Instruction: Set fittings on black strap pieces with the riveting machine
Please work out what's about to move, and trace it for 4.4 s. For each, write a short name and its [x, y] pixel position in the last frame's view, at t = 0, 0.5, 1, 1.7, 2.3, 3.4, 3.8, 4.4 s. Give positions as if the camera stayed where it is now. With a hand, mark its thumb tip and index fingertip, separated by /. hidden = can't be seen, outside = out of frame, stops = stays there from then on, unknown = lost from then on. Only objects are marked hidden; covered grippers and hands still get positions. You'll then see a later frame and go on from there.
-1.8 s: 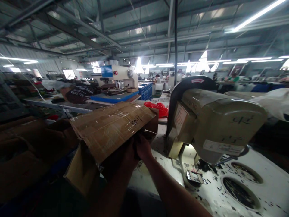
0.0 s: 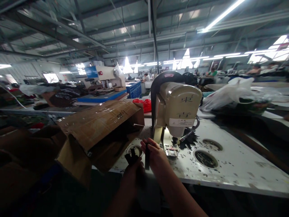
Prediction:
bundle of black straps: [132, 159] [139, 174] [146, 171] [155, 166] [162, 152] hidden hidden hidden
black strap piece: [147, 157] [154, 165] [169, 178] [168, 177] [173, 166] [173, 159] [173, 158] [171, 157]
left hand: [141, 157]/[141, 161] [149, 176]/[148, 178] unknown
right hand: [146, 144]/[148, 140] [156, 153]/[158, 149] [171, 181]/[168, 171] [170, 177]/[171, 186] [173, 165]/[175, 176] [173, 157]/[171, 164] [173, 158]/[172, 167] [172, 157]/[171, 164]

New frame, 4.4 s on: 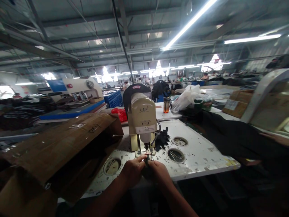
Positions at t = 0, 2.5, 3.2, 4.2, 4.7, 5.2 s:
bundle of black straps: hidden hidden [142, 210] [130, 181] [135, 167] [140, 175]
black strap piece: hidden hidden [154, 184] [146, 182] [147, 171] [147, 164]
left hand: [142, 168]/[147, 167] [146, 211]/[151, 216] [153, 216]/outside [142, 180]/[142, 179] [145, 167]/[144, 170] [142, 175]/[143, 173]
right hand: [147, 160]/[147, 167] [165, 143]/[166, 142] [153, 177]/[156, 188] [149, 186]/[151, 182] [148, 174]/[152, 188] [148, 161]/[149, 170]

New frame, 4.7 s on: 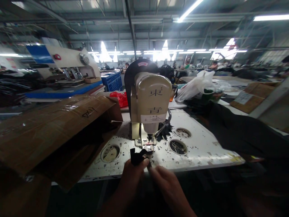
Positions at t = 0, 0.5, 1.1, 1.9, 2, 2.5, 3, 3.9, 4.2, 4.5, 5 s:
bundle of black straps: [136, 157] [141, 166] hidden hidden hidden hidden hidden [140, 186] [130, 177] [128, 168] [136, 157]
black strap piece: [149, 163] [148, 155] [149, 153] [149, 151] [150, 151] [150, 151] [156, 154] hidden hidden hidden hidden
black strap piece: hidden hidden hidden hidden hidden hidden hidden [157, 169] [149, 170] [145, 173] [148, 162]
left hand: [147, 158]/[144, 160] [143, 165]/[144, 164] [144, 162]/[147, 159] [145, 165]/[147, 162] [145, 165]/[146, 162] [146, 205]/[142, 205] unknown
right hand: [150, 167]/[154, 181] [150, 152]/[150, 161] [150, 152]/[148, 159] [150, 153]/[151, 161] [150, 153]/[151, 162] [149, 152]/[152, 161] [160, 157]/[162, 168] [158, 163]/[157, 172] [160, 171]/[156, 172] [155, 181]/[152, 180] [147, 164]/[150, 177]

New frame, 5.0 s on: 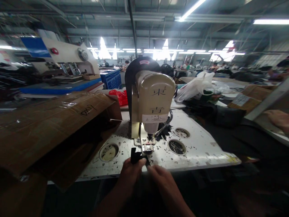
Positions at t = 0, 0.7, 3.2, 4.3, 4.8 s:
bundle of black straps: [135, 157] hidden hidden [129, 183] [131, 172]
black strap piece: [148, 162] [150, 151] [171, 153] hidden hidden
black strap piece: hidden hidden hidden [153, 171] [145, 177]
left hand: [145, 158]/[140, 165] [147, 163]/[149, 161] unknown
right hand: [147, 164]/[149, 177] [150, 151]/[146, 158] [169, 148]/[167, 155] [154, 173]/[153, 173] [148, 185]/[147, 174]

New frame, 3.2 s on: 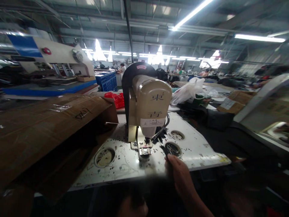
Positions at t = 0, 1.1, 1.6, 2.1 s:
bundle of black straps: hidden [127, 188] [128, 177] [129, 168]
black strap piece: hidden [151, 174] [143, 181] [143, 178]
right hand: [166, 150]/[164, 157] [152, 176]/[150, 176] [146, 189]/[144, 178] [147, 186]/[147, 191]

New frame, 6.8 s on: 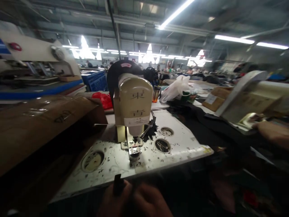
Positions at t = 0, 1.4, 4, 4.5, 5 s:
bundle of black straps: [118, 185] hidden hidden hidden [126, 202]
black strap piece: hidden [137, 157] [136, 151] [146, 156] [158, 145]
left hand: [130, 180]/[128, 186] [132, 168]/[136, 151] unknown
right hand: [134, 193]/[135, 202] [137, 153]/[136, 160] [136, 155]/[140, 163] [149, 160]/[151, 173] [155, 147]/[156, 144]

